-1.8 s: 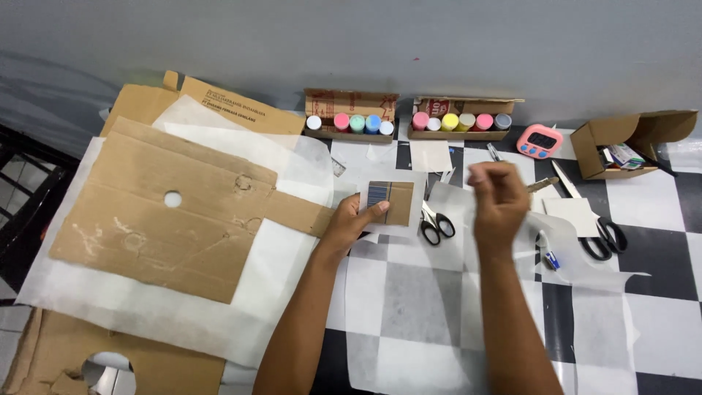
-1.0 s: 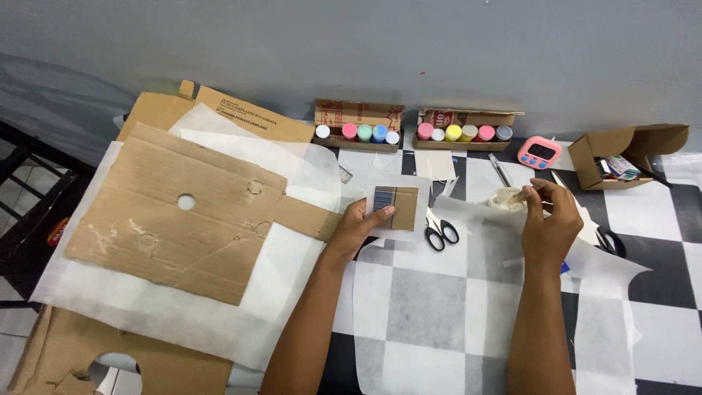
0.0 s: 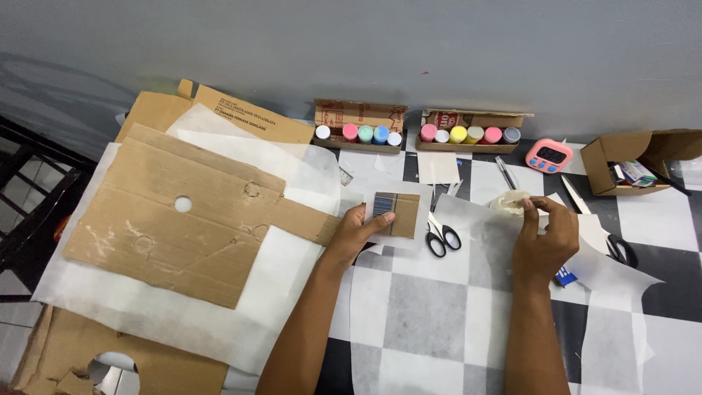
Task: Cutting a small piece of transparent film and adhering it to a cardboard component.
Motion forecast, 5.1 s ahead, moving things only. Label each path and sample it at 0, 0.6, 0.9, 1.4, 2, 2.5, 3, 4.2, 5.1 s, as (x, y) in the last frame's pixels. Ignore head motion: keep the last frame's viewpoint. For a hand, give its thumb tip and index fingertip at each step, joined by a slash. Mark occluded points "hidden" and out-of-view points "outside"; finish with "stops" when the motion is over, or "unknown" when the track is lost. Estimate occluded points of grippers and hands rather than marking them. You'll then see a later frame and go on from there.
wooden glue spreader stick: (526, 203) (529, 204) (530, 202) (531, 201) (527, 202) (549, 205) (558, 203) (440, 211) (435, 207)
left hand: (392, 214)/(397, 209) (393, 215)/(397, 209) (394, 215)/(397, 210) (394, 215)/(398, 211) (396, 216)/(397, 213) (393, 216)/(397, 211) (394, 216)/(397, 212) (400, 220)/(401, 224) (400, 216)/(400, 221)
right hand: (529, 197)/(535, 203) (534, 199)/(537, 205) (539, 197)/(539, 202) (536, 195)/(538, 200) (532, 192)/(536, 200) (569, 203)/(567, 209) (582, 205)/(574, 212) (446, 216)/(449, 211) (448, 214)/(451, 208)

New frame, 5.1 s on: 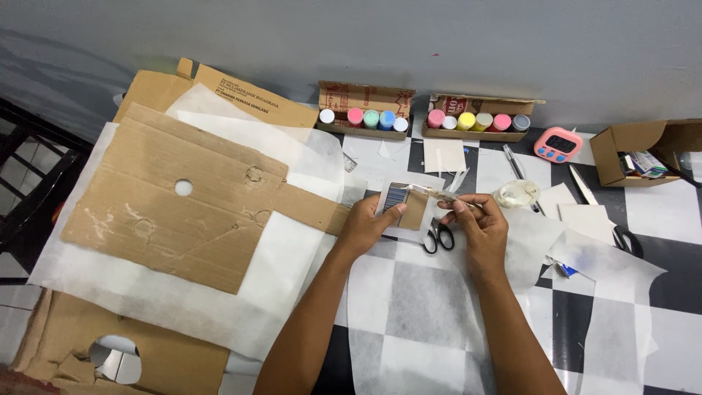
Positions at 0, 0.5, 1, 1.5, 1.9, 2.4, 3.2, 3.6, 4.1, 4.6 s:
wooden glue spreader stick: (441, 195) (443, 195) (444, 193) (447, 192) (462, 190) (457, 192) (462, 192) (530, 190) (566, 198) (547, 199)
right hand: (454, 202)/(457, 196) (458, 201)/(460, 196) (461, 200)/(462, 196) (466, 199)/(467, 194) (481, 198)/(482, 194) (474, 198)/(475, 194) (478, 198)/(479, 195) (540, 198)/(540, 197) (582, 211)/(587, 209) (545, 204)/(547, 201)

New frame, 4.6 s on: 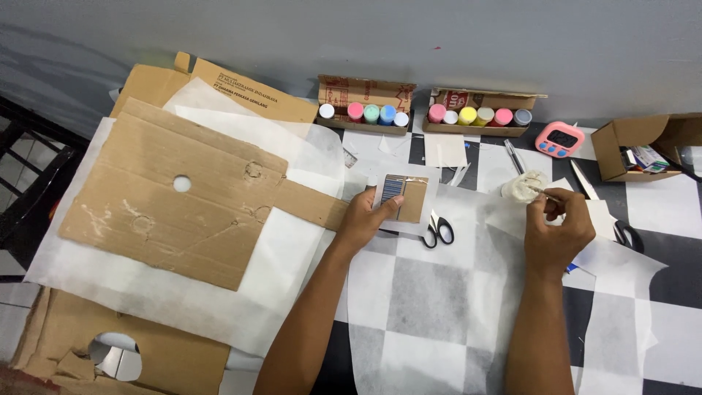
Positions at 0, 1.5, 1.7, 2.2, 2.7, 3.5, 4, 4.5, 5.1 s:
wooden glue spreader stick: (547, 194) (550, 192) (555, 192) (572, 188) (467, 195) (446, 192) (445, 197) (445, 197) (439, 194)
right hand: (545, 199)/(547, 196) (560, 198)/(557, 190) (565, 200)/(566, 192) (600, 195)/(597, 209) (471, 206)/(483, 196) (469, 200)/(470, 197) (461, 199)/(462, 196) (461, 201)/(462, 195) (450, 206)/(456, 197)

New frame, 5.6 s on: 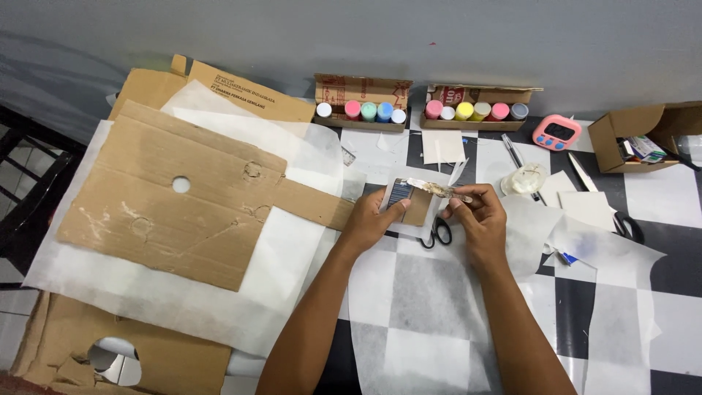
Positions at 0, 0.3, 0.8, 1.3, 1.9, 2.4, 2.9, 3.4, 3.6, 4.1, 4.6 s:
wooden glue spreader stick: (440, 191) (436, 194) (438, 194) (437, 195) (443, 194) (443, 191) (446, 191) (440, 191) (446, 188) (454, 186) (448, 191)
right hand: (451, 201)/(456, 190) (444, 203)/(450, 193) (449, 203)/(454, 193) (446, 203)/(452, 195) (453, 201)/(460, 193) (455, 201)/(461, 192) (457, 201)/(464, 193) (451, 202)/(457, 193) (457, 198)/(464, 191) (465, 193)/(471, 186) (461, 200)/(466, 192)

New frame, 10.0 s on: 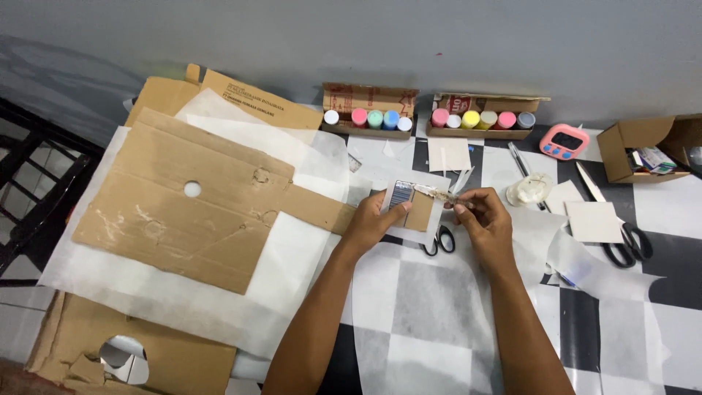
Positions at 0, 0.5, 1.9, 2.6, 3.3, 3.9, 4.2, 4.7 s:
right hand: (453, 205)/(459, 197) (453, 206)/(460, 196) (472, 206)/(476, 198) (466, 202)/(463, 200) (464, 201)/(461, 200) (475, 198)/(472, 199) (468, 200)/(465, 202) (481, 198)/(479, 200)

